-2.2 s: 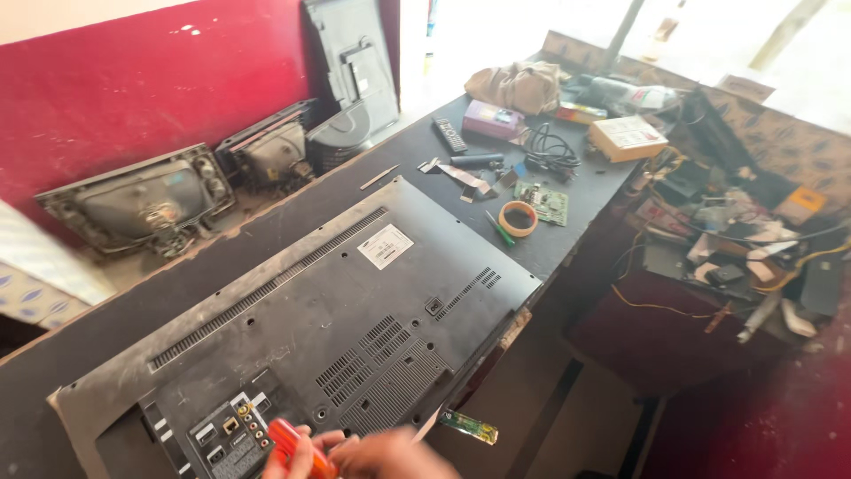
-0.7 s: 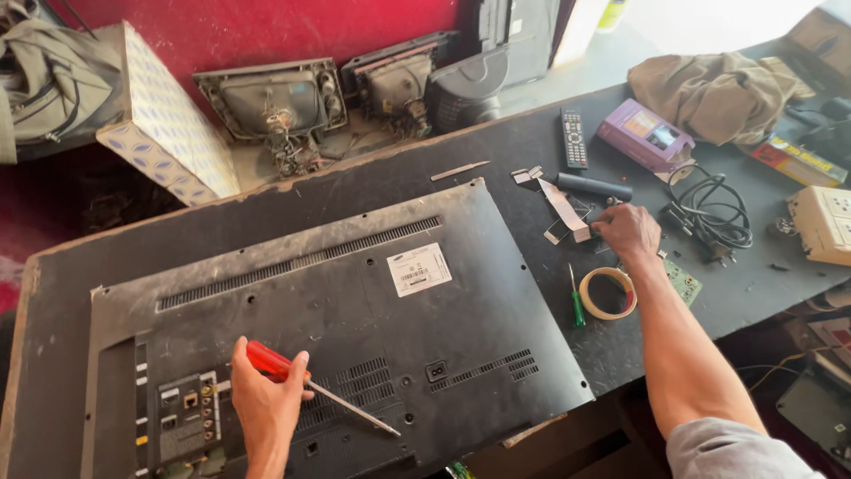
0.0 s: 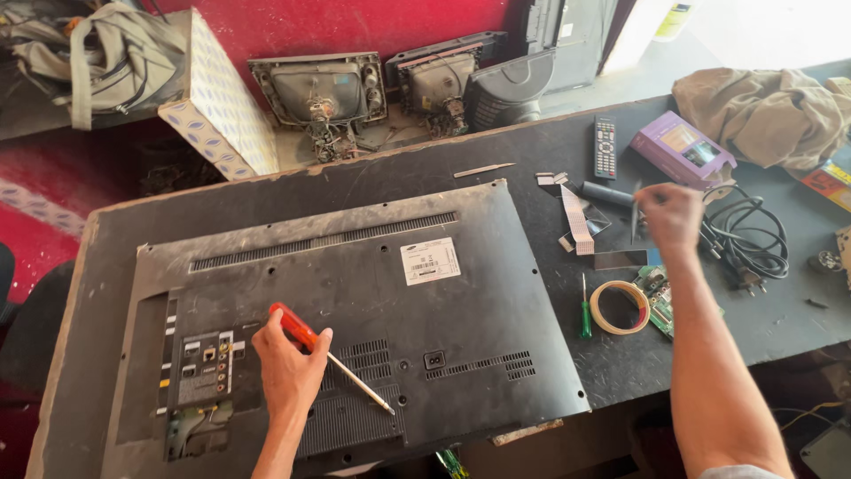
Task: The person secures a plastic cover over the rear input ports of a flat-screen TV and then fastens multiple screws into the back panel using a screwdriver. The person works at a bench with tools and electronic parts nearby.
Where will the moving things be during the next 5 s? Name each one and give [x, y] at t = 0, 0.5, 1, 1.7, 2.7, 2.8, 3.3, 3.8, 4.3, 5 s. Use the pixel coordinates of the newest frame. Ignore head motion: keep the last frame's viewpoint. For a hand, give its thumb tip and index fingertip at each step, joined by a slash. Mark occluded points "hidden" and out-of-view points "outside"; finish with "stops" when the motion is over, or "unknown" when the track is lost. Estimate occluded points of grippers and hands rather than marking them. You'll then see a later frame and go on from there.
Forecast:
black rectangular plastic cover: [634, 216] [469, 237] [189, 407] [235, 405] [253, 409] [240, 413] [188, 439] [168, 445] stops
left hand: [327, 333]/[275, 312] [305, 359]/[281, 334] [209, 428]/[194, 395] [147, 447]/[132, 408] [169, 464]/[152, 424] [176, 463]/[157, 422] [193, 465]/[148, 419] [197, 458]/[157, 418] [187, 463]/[153, 425] [184, 459]/[157, 427]
right hand: [641, 194]/[642, 191] [518, 234]/[513, 229] [280, 373]/[271, 376] [299, 400]/[304, 382] [311, 403]/[319, 385] [301, 405]/[310, 387] [256, 432]/[269, 406] [250, 431]/[264, 406] [252, 436]/[268, 409] [256, 442]/[264, 406]

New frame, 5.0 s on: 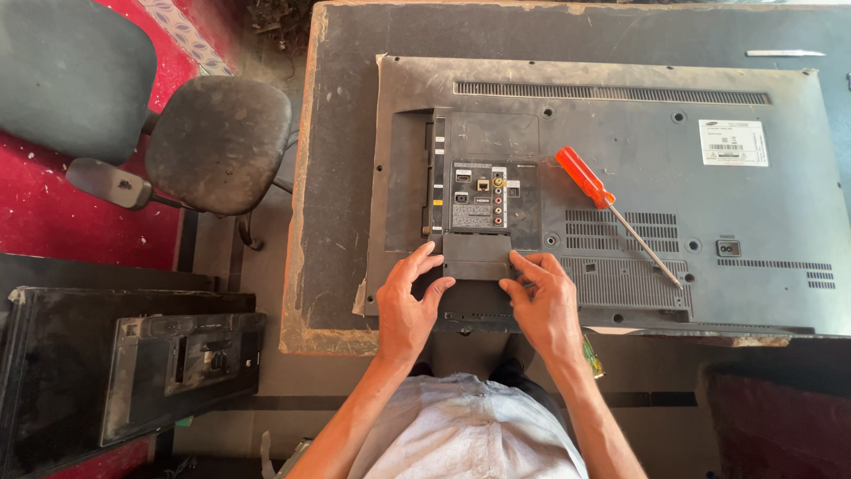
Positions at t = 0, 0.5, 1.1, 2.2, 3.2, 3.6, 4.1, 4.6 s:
black rectangular plastic cover: [476, 255] [476, 256] [499, 240] [475, 242] [478, 261] stops
left hand: [451, 278]/[429, 242] [452, 276]/[438, 244] [414, 251]/[409, 220] [444, 240]/[434, 217] [447, 257]/[445, 224] [448, 258]/[447, 228] [455, 277]/[455, 240] [465, 277]/[455, 242]
right hand: [503, 282]/[511, 251] [503, 280]/[508, 248] [536, 241]/[537, 224] [509, 222]/[511, 196] [509, 248]/[509, 221] [509, 247]/[507, 225] [479, 278]/[496, 243] [476, 289]/[497, 247]

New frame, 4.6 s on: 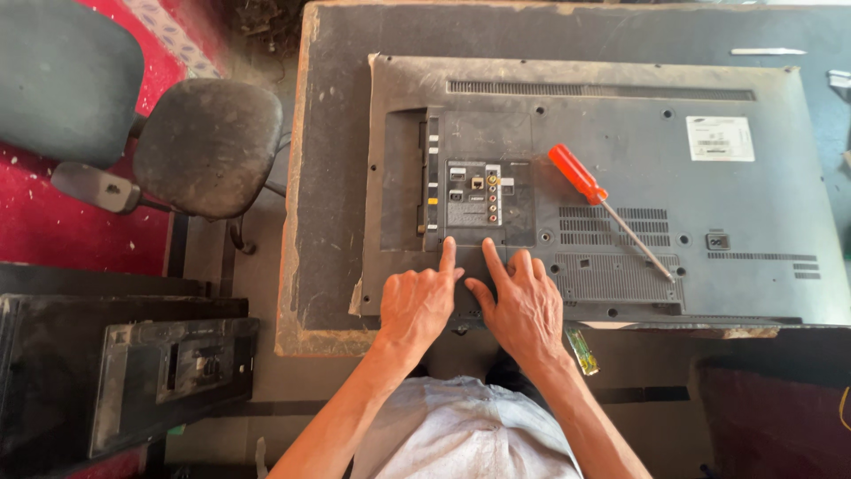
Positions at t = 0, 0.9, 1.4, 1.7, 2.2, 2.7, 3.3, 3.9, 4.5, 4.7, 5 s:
red-handled screwdriver: [600, 200] [600, 200] [600, 200] [600, 200] [600, 200] [600, 200] [600, 200] [600, 200] [600, 203] [632, 206] [676, 215]
black rectangular plastic cover: [469, 257] [477, 235] stops
screw with black spacer: hidden hidden hidden hidden outside [779, 186] [699, 205] [604, 244] [525, 239] [525, 238] [536, 229]
left hand: [458, 274]/[447, 239] [547, 269]/[536, 227] [519, 251]/[512, 228] [516, 245]/[512, 224] [552, 236]/[543, 215] [551, 234]/[542, 213] [587, 240]/[589, 208] [601, 251]/[619, 221] [535, 244]/[532, 225] [535, 244]/[532, 226] [544, 236]/[542, 217]
right hand: [469, 285]/[489, 243] [669, 265]/[685, 246] outside outside outside [768, 197]/[805, 163] [698, 215]/[705, 196] [612, 252]/[608, 237] [612, 227]/[603, 200] [642, 233]/[640, 206] [683, 249]/[687, 213]

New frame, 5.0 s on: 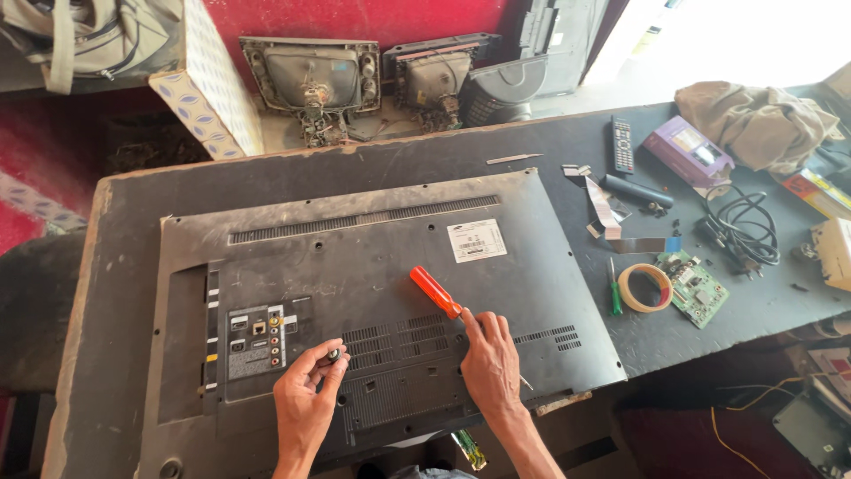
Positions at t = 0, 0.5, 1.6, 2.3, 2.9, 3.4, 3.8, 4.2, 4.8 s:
red-handled screwdriver: [457, 313] [461, 315] [451, 304] [437, 286] [306, 199] [298, 196] [287, 187] [279, 189] [289, 186]
screw with black spacer: [332, 355] [337, 359] [308, 262] [316, 248] [317, 245] stops
left hand: [341, 361]/[339, 342] [345, 364]/[341, 345] [314, 266]/[311, 250] [321, 247]/[325, 234] stops
right hand: [475, 341]/[466, 308] [470, 336]/[468, 311] [436, 310]/[442, 281] [427, 286]/[426, 266] [316, 190]/[311, 130] [303, 185]/[299, 122] [274, 178]/[269, 112] [269, 178]/[253, 107] [272, 179]/[258, 113]

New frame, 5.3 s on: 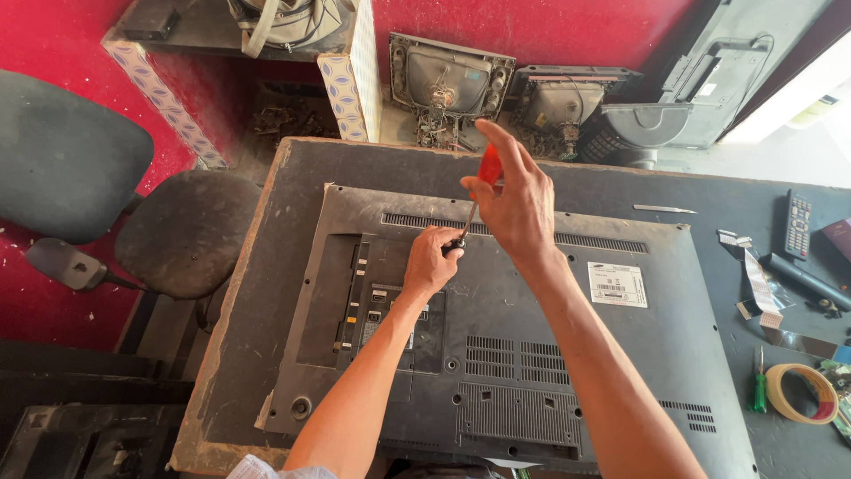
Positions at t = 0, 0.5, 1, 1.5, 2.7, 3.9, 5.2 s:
red-handled screwdriver: [480, 194] [476, 194] [478, 193] [470, 188] [478, 229] [455, 220] [607, 219]
screw with black spacer: [453, 245] [453, 245] [454, 244] [454, 245] hidden hidden [474, 246]
screw with black spacer: [820, 305] [820, 305] [820, 305] [820, 305] [820, 305] [763, 270] [568, 256]
left hand: [460, 252]/[464, 233] [459, 251]/[462, 233] [459, 251]/[463, 231] [459, 252]/[462, 233] [450, 246]/[454, 243] [442, 237]/[439, 244] [555, 248]/[557, 242]
right hand: [469, 183]/[483, 118] [469, 185]/[480, 120] [477, 186]/[485, 119] [471, 182]/[472, 130] [571, 262]/[610, 218] [741, 264]/[739, 255] [629, 225]/[700, 167]

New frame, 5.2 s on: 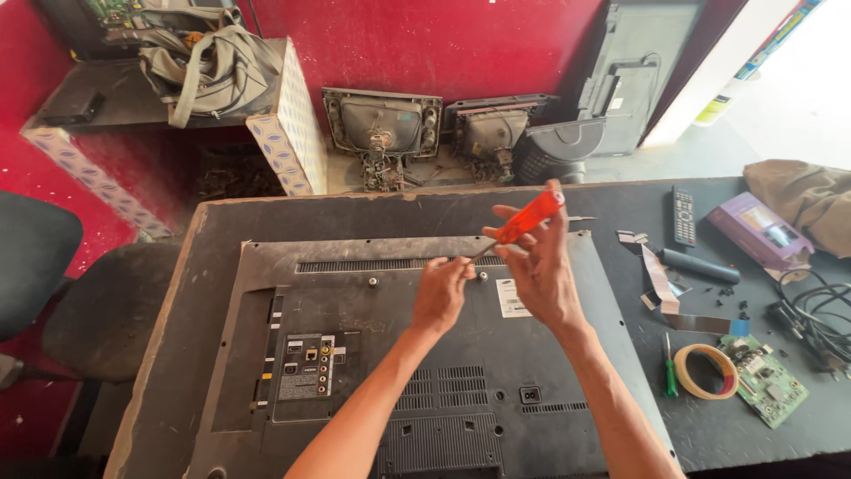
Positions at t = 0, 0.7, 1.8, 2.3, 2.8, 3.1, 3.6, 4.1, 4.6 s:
left hand: [468, 270]/[469, 265] [484, 282]/[479, 271] stops
right hand: [507, 242]/[550, 183] [514, 240]/[562, 189] [496, 217]/[517, 166] [488, 226]/[507, 171] [491, 228]/[510, 172] [487, 225]/[514, 166] [492, 224]/[513, 169] [491, 229]/[508, 174] [502, 227]/[512, 167]

